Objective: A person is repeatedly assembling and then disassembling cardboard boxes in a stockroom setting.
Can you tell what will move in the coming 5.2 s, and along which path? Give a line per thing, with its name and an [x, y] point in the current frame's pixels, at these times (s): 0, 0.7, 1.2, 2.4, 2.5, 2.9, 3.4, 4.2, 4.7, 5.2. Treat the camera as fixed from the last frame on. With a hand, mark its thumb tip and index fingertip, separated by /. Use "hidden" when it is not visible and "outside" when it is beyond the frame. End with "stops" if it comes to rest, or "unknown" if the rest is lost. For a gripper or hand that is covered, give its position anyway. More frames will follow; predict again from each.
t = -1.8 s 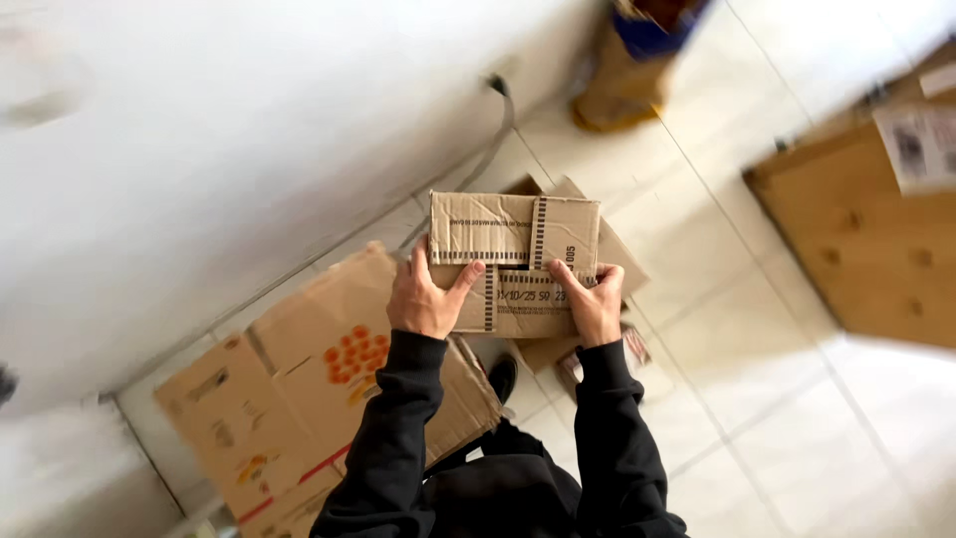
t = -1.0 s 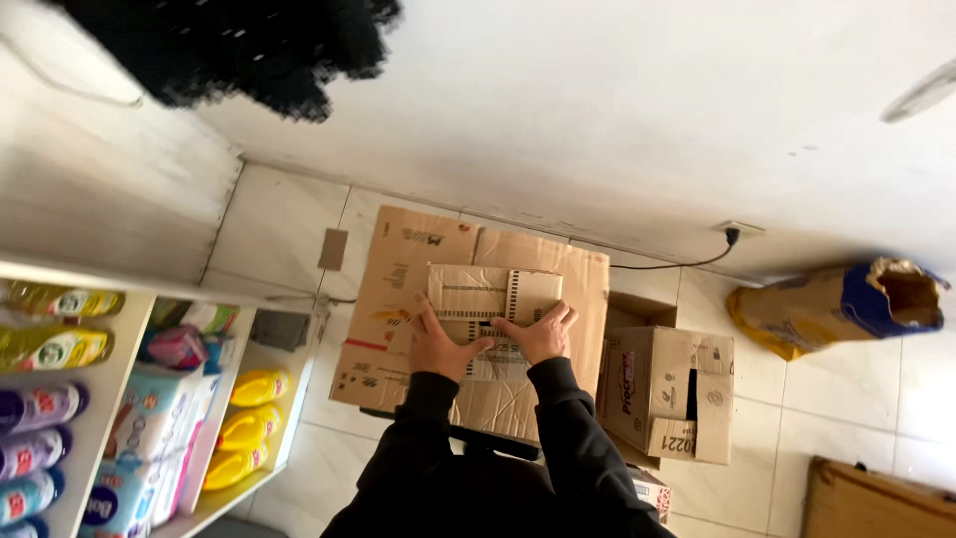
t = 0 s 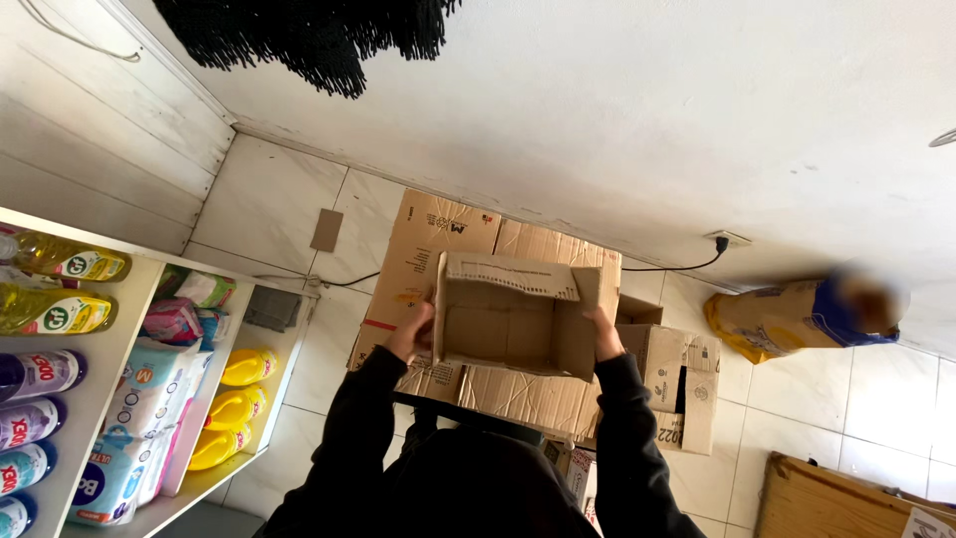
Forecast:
small cardboard box with red 'triple' print: [517, 317] [519, 306] [519, 316] [583, 282] [571, 285] [493, 322] [486, 322] [484, 309] stops
left hand: [429, 298]/[430, 286] [506, 316]/[463, 257] [522, 315]/[456, 269] [503, 363]/[530, 347] [490, 355]/[522, 340] [445, 371]/[463, 367] [455, 348]/[459, 310] [555, 362]/[545, 324] [547, 292]/[575, 309] [640, 336]/[646, 362]
right hand: [595, 304]/[590, 296] [547, 329]/[604, 279] [521, 346]/[581, 292] [627, 336]/[622, 305] [618, 341]/[608, 309] [582, 371]/[576, 370] [521, 359]/[551, 325] [565, 319]/[537, 304] [517, 352]/[538, 317] [591, 386]/[614, 331]

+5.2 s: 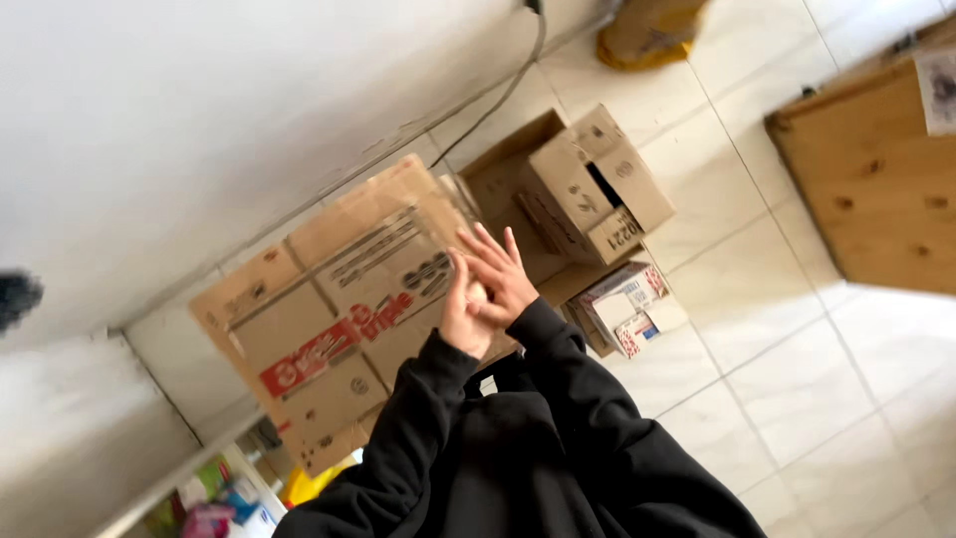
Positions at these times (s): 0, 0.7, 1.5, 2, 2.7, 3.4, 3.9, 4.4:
brown Procenex cardboard box with pink label: [595, 185] [595, 185] [595, 185] [602, 202] [681, 220] [431, 269] [340, 341] [353, 327]
left hand: [454, 242]/[505, 236] [580, 217]/[575, 215] [586, 168]/[551, 130] [592, 177]/[549, 147] [655, 201]/[595, 134] [388, 291]/[253, 304] [311, 362]/[188, 397] [327, 332]/[213, 366]
right hand: [463, 320]/[450, 244] [570, 256]/[579, 245] [592, 240]/[618, 231] [622, 235]/[638, 257] [714, 257]/[754, 280] [488, 236]/[562, 155] [389, 300]/[442, 198] [395, 295]/[444, 198]

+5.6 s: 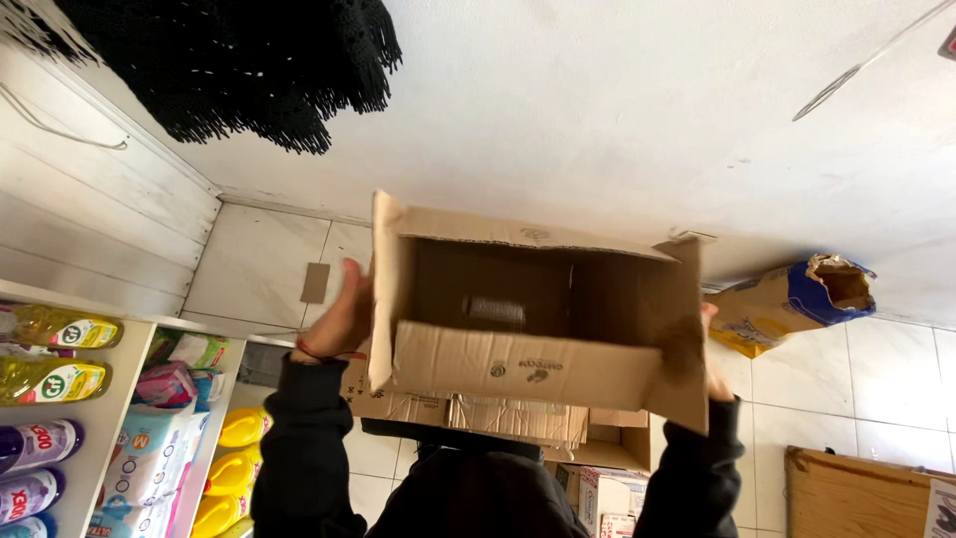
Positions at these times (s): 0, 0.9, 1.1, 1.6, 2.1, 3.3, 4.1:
brown Procenex cardboard box with pink label: [538, 314] [536, 260] [521, 285] [526, 295] [530, 299] [512, 272] [527, 287]
left hand: [342, 243]/[413, 258] [337, 274]/[399, 265] [406, 265]/[388, 263] [486, 282]/[402, 219] [457, 309]/[403, 233] [449, 370]/[484, 340] [385, 388]/[441, 366]
right hand: [679, 352]/[692, 335] [646, 341]/[645, 314] [676, 321]/[635, 299] [561, 327]/[650, 277] [635, 311]/[675, 266] [591, 322]/[680, 295] [645, 358]/[696, 313]

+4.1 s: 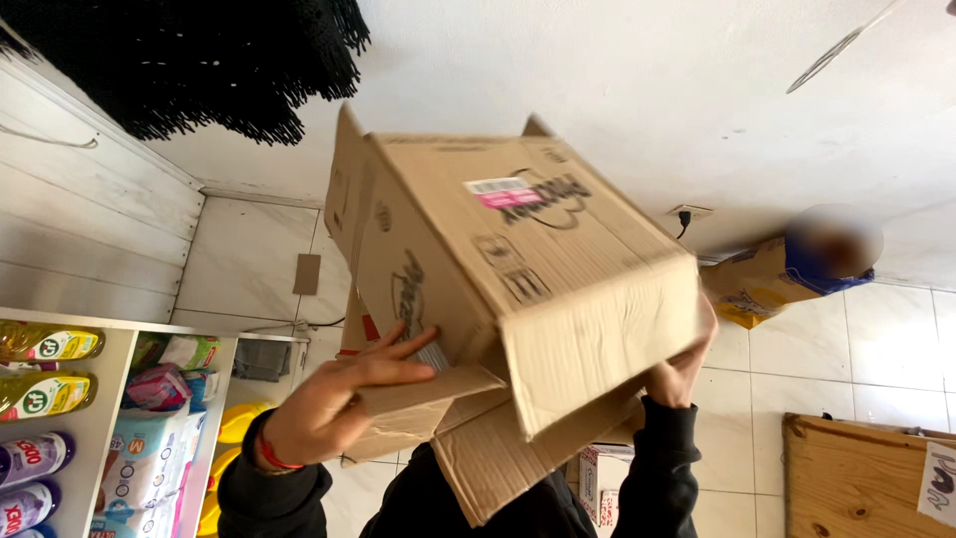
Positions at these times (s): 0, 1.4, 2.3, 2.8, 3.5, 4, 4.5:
brown Procenex cardboard box with pink label: [511, 284] [471, 325] [470, 319] [464, 310] stops
left hand: [371, 391]/[427, 368] [383, 340]/[335, 318] [444, 365]/[437, 317] [488, 347]/[490, 333] [494, 312]/[514, 314] [583, 361]/[577, 326] [654, 448]/[647, 443]
right hand: [641, 342]/[693, 293] [585, 372]/[605, 371] [501, 378]/[531, 319] [484, 345]/[494, 326] [547, 346]/[499, 322] [579, 331]/[568, 301] [712, 459]/[682, 444]

